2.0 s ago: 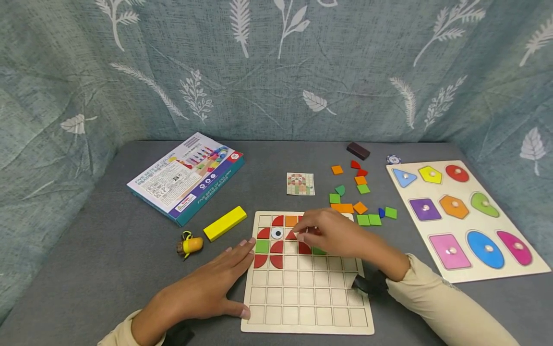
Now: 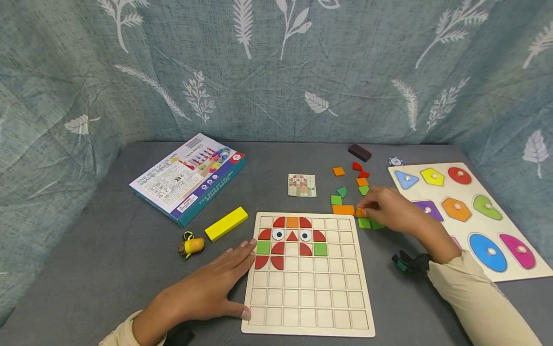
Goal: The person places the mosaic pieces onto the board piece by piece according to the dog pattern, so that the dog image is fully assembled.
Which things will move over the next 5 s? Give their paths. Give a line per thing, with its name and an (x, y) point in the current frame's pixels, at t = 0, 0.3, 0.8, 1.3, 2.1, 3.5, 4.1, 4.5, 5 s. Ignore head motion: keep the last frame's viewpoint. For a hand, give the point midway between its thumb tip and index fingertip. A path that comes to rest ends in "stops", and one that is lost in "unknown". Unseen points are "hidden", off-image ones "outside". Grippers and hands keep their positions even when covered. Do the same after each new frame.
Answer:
orange square tile: (360, 212) (350, 214) (334, 220) (316, 237) (291, 262) stops
right hand: (346, 210) (336, 213) (322, 219) (302, 233) (280, 256) (291, 240) (323, 212) (344, 194) (352, 174)

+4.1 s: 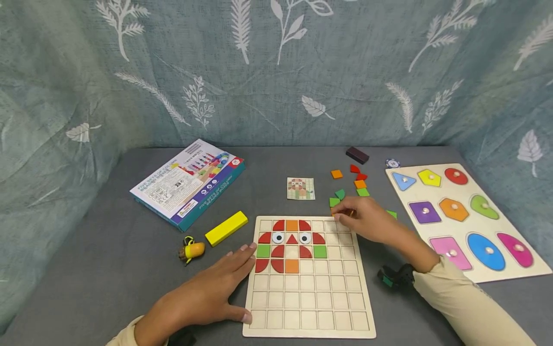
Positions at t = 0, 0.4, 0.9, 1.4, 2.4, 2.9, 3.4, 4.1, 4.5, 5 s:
red quarter-circle tile: (355, 169) (355, 169) (355, 169) (355, 169) (347, 171) (348, 171) (351, 171) (338, 183) (331, 193) (321, 214)
right hand: (321, 214) (343, 196) (350, 176) (346, 168) (334, 172) (334, 171) (336, 170) (326, 182) (320, 194) (310, 214)

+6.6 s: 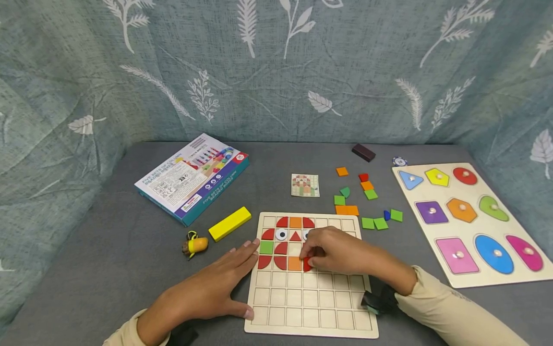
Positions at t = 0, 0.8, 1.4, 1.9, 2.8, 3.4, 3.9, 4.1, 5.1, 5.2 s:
red quarter-circle tile: (364, 177) (364, 177) (364, 177) (364, 177) (363, 176) (361, 173) (366, 177) (368, 178) (344, 212) (340, 218)
right hand: (294, 258) (294, 247) (325, 221) (348, 202) (348, 175) (348, 172) (350, 175) (352, 174) (328, 210) (326, 215)

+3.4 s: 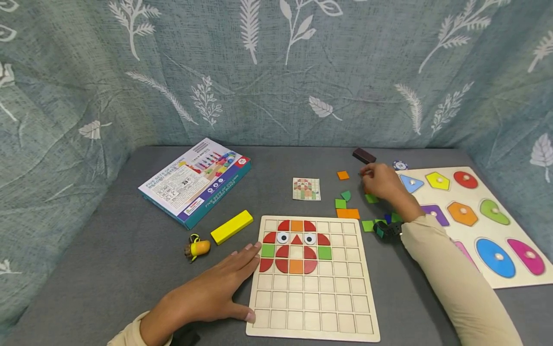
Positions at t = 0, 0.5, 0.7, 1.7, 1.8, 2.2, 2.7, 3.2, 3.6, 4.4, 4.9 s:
red quarter-circle tile: (362, 177) (366, 180) (369, 181) (345, 215) (341, 221) (331, 244) (322, 268) (325, 267) stops
right hand: (349, 176) (351, 178) (352, 177) (329, 213) (327, 218) (317, 241) (307, 261) (312, 259) (310, 263) (324, 220) (336, 201)

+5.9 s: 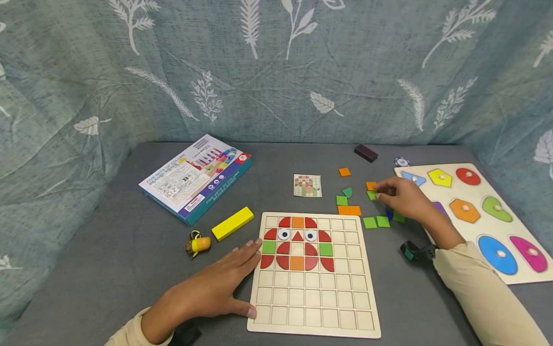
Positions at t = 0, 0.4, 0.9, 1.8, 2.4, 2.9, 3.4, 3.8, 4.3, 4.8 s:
green square tile: (372, 195) (373, 195) (375, 197) (353, 207) (326, 231) (307, 257) (297, 278) stops
right hand: (362, 192) (360, 193) (359, 195) (339, 202) (313, 228) (294, 251) (284, 270) (283, 272) (282, 272) (292, 252)

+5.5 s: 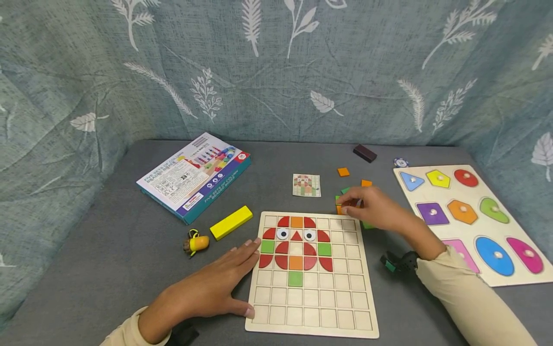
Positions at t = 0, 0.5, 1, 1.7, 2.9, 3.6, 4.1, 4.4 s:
orange square tile: (353, 210) (353, 210) (357, 209) (361, 206) (327, 242) (312, 280) stops
right hand: (327, 207) (340, 208) (343, 207) (346, 204) (313, 239) (298, 274) stops

